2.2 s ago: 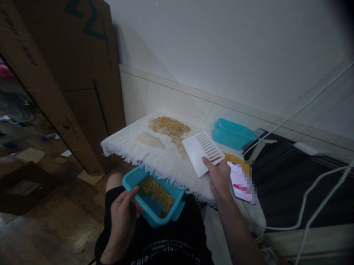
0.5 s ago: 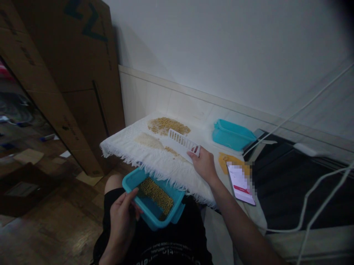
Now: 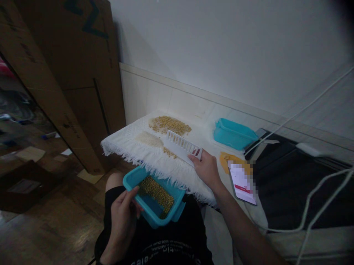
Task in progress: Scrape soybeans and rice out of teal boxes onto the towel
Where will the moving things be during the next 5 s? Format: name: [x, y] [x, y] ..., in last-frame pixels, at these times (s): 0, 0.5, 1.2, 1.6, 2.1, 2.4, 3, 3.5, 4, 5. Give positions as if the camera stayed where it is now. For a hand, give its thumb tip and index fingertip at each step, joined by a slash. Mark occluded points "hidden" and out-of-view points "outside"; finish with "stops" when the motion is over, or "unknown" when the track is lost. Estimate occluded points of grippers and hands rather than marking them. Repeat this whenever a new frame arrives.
white slotted plastic scraper: [182, 146] [181, 147] [182, 151] [182, 150] [183, 152] [183, 152] [184, 152] [182, 154] [180, 154] [197, 169]
right hand: [190, 155]/[190, 155] [191, 155]/[191, 155] [191, 159]/[191, 161] [190, 158]/[190, 160] [191, 159]/[190, 158] [191, 158]/[190, 158] [192, 159]/[192, 159] [190, 160]/[190, 161] [188, 160]/[188, 161] [204, 177]/[205, 179]

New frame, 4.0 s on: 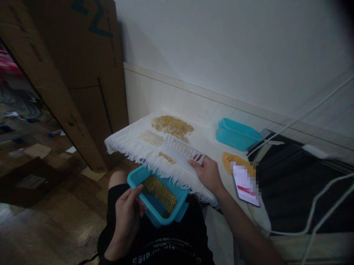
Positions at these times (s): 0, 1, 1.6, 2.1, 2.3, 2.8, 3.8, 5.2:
white slotted plastic scraper: [183, 153] [199, 169] [200, 168] [197, 169] [197, 169] [193, 172] [194, 165] [190, 159]
right hand: [190, 160]/[190, 160] [207, 177]/[208, 179] [206, 177]/[207, 179] [204, 178]/[205, 181] [204, 178]/[204, 180] [202, 181]/[202, 182] [202, 175]/[201, 175] [197, 168]/[197, 170]

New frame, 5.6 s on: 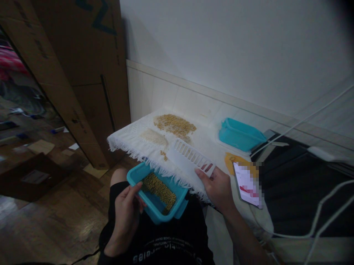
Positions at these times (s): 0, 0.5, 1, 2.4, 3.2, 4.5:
teal plastic box: [158, 193] [156, 192] [156, 192] [150, 189] [147, 188] [145, 186]
white slotted plastic scraper: [190, 160] [191, 163] [190, 164] [183, 159] [186, 156] [180, 152]
left hand: [142, 182]/[141, 197] [141, 182]/[139, 197] [140, 182]/[139, 197] [134, 180]/[133, 194] [132, 179]/[130, 193] [132, 176]/[130, 189]
right hand: [198, 169]/[198, 170] [199, 172]/[198, 175] [197, 175]/[197, 176] [190, 168]/[190, 167] [191, 165]/[191, 166] [186, 161]/[187, 161]

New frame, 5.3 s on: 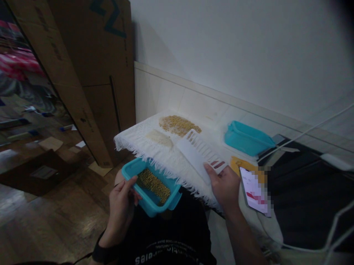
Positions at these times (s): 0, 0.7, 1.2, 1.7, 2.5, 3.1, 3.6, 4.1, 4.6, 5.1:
teal plastic box: [151, 186] [159, 192] [159, 193] [161, 192] [162, 194] [162, 195] [166, 196] stops
white slotted plastic scraper: [200, 154] [186, 151] [207, 150] [194, 143] [198, 140] [189, 138] [207, 147] [209, 141] [204, 140] [199, 139]
left hand: [138, 177]/[136, 190] [145, 181]/[143, 195] [146, 182]/[144, 195] [147, 180]/[146, 195] [148, 182]/[145, 197] [148, 182]/[146, 196] [152, 183]/[149, 197] stops
right hand: [206, 164]/[206, 164] [193, 158]/[194, 156] [214, 156]/[215, 155] [199, 149]/[200, 147] [202, 147]/[202, 146] [193, 144]/[194, 143] [212, 153]/[212, 153] [214, 147]/[214, 146] [210, 146]/[211, 146] [206, 146]/[206, 146]

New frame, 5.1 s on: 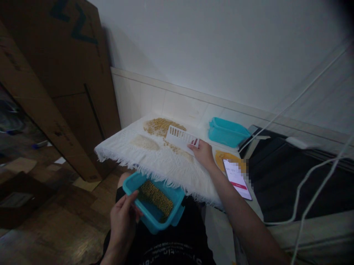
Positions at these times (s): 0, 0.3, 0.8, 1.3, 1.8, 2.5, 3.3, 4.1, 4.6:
white slotted plastic scraper: [183, 139] [181, 139] [179, 143] [171, 143] [178, 148] [190, 146] [179, 137] [183, 144] [180, 145]
right hand: [189, 145]/[190, 146] [188, 145]/[188, 144] [188, 147]/[188, 147] [175, 149]/[175, 151] [182, 153]/[182, 155] [195, 153]/[196, 154] [187, 140]/[188, 140] [193, 146]/[194, 147] [188, 146]/[190, 147]

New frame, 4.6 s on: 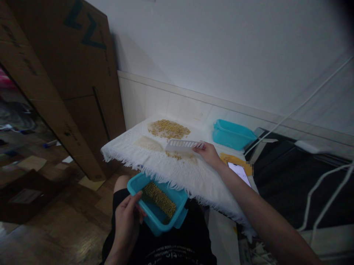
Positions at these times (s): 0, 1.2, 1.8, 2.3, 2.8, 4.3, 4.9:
teal plastic box: [158, 203] [157, 201] [153, 200] stops
white slotted plastic scraper: [184, 146] [183, 161] [181, 160] [178, 163] [176, 174] [186, 166] [182, 164]
left hand: [142, 191]/[141, 206] [141, 191]/[140, 206] [138, 190]/[137, 206] stops
right hand: [192, 148]/[193, 149] [190, 170]/[190, 173] [187, 169]/[187, 169] [185, 170]/[184, 168] [187, 179]/[186, 180] [194, 174]/[193, 175] [190, 172]/[189, 173]

